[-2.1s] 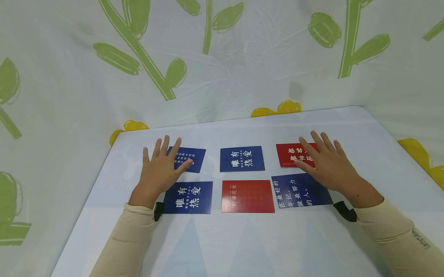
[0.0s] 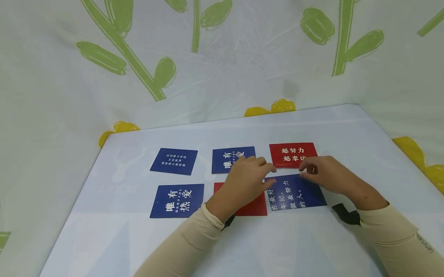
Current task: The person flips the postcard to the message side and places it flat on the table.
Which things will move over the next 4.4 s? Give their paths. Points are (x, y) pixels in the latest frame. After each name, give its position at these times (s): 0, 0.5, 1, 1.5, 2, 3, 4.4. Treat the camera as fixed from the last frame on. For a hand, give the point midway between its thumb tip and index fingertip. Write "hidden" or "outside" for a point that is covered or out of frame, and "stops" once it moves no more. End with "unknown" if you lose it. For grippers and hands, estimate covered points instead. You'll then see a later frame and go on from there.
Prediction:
left hand: (274, 179) (279, 191) (281, 197) (280, 202) stops

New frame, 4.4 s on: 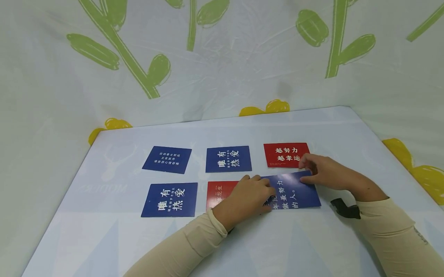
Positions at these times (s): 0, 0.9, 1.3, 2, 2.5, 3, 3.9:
blue postcard with four lines of large white text and a white back: (290, 190) (293, 189) (292, 189) (291, 188) (290, 186) (288, 183) (285, 182)
left hand: (273, 204) (278, 200) (278, 200) (280, 197) (282, 195) (282, 191) (287, 188)
right hand: (300, 177) (300, 174) (299, 176) (299, 173) (300, 161) (295, 158) (289, 167)

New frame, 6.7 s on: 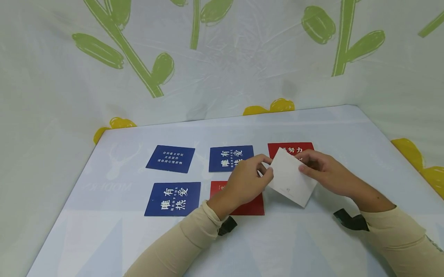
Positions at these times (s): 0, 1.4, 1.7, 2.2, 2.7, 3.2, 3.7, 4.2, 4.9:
blue postcard with four lines of large white text and a white back: (291, 177) (293, 182) (294, 185) (294, 187) (295, 189) stops
left hand: (273, 167) (269, 184) (268, 189) (267, 193) (268, 196) (267, 196) (266, 197) (266, 196) (268, 194)
right hand: (295, 165) (297, 169) (296, 171) (294, 174) (294, 177) (294, 177) (293, 179) stops

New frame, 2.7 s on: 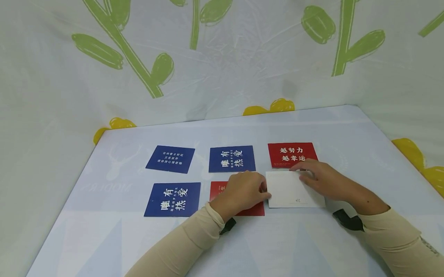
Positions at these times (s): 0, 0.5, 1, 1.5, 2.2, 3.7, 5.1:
right hand: (294, 177) (294, 178) (293, 179) (292, 181) (292, 182) (296, 166) (291, 159)

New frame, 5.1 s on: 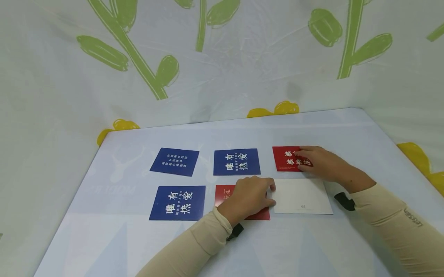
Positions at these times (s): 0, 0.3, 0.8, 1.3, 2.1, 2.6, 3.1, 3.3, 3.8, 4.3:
left hand: (274, 198) (274, 198) (284, 185) (286, 173) (282, 171) (283, 174) (282, 173) stops

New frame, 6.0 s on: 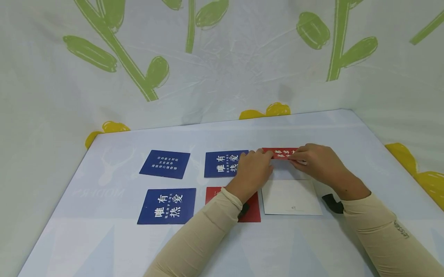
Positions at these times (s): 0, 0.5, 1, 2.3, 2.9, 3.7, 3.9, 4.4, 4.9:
red postcard with two lines of bold white text and a white back: (285, 153) (285, 152) (285, 150) (289, 143) (290, 141) (287, 142) (288, 143) (290, 142) (291, 140)
left hand: (272, 162) (273, 158) (270, 155) (273, 146) (279, 146) (272, 147) (272, 146) (271, 140) (270, 138)
right hand: (291, 162) (292, 158) (294, 156) (299, 149) (299, 147) (300, 147) (299, 147) (298, 141) (300, 138)

